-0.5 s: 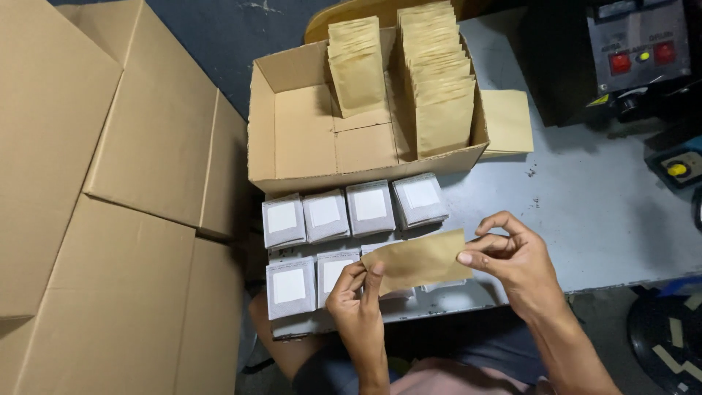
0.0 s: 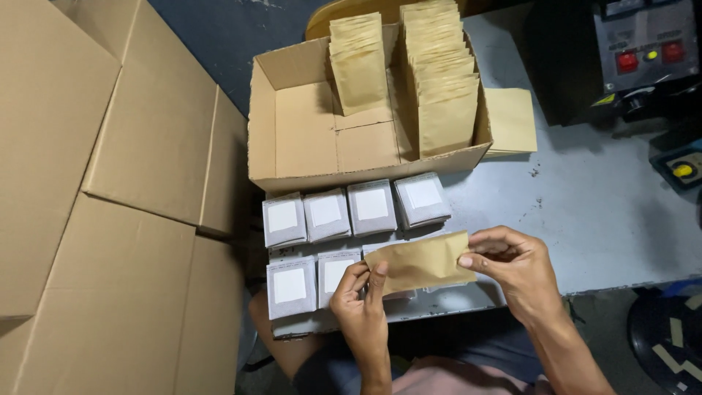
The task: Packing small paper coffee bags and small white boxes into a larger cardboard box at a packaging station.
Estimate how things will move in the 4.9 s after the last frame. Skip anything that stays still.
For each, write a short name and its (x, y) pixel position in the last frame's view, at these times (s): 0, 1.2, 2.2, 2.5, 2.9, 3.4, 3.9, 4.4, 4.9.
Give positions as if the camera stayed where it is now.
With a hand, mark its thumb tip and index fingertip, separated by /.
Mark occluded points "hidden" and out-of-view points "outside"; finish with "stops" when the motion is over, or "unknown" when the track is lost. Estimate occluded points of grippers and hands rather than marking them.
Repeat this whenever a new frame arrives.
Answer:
brown kraft paper coffee pouch: (421, 262) (435, 289) (430, 288) (438, 281) (452, 255) (389, 267) (352, 260) stops
white drip coffee sachet: hidden (431, 254) (431, 254) (431, 254) (431, 254) (431, 254) (431, 254) (440, 260) (465, 257)
left hand: (383, 264)/(382, 273) (389, 281)/(399, 280) (380, 283)/(383, 277) (374, 277)/(377, 269) (392, 275)/(371, 251) (399, 282)/(346, 228) (353, 268)/(309, 234) stops
right hand: (461, 262)/(467, 244) (475, 277)/(446, 275) (477, 274)/(443, 276) (486, 265)/(448, 272) (511, 247)/(505, 280) (409, 317)/(401, 282) (436, 282)/(432, 265) (439, 285)/(465, 240) (468, 268)/(471, 261)

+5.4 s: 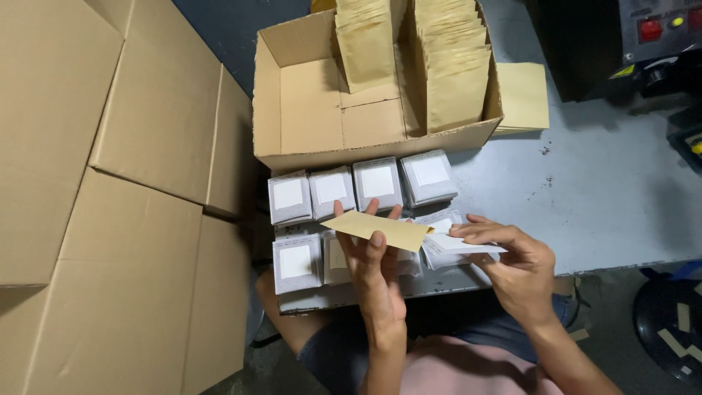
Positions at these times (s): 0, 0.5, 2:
brown kraft paper coffee pouch: (377, 229) (390, 233) (416, 238)
left hand: (380, 234)/(337, 203) (398, 239)/(347, 206) (424, 251)/(383, 213)
right hand: (463, 253)/(471, 244) (448, 254)/(447, 243) (459, 259)/(472, 232)

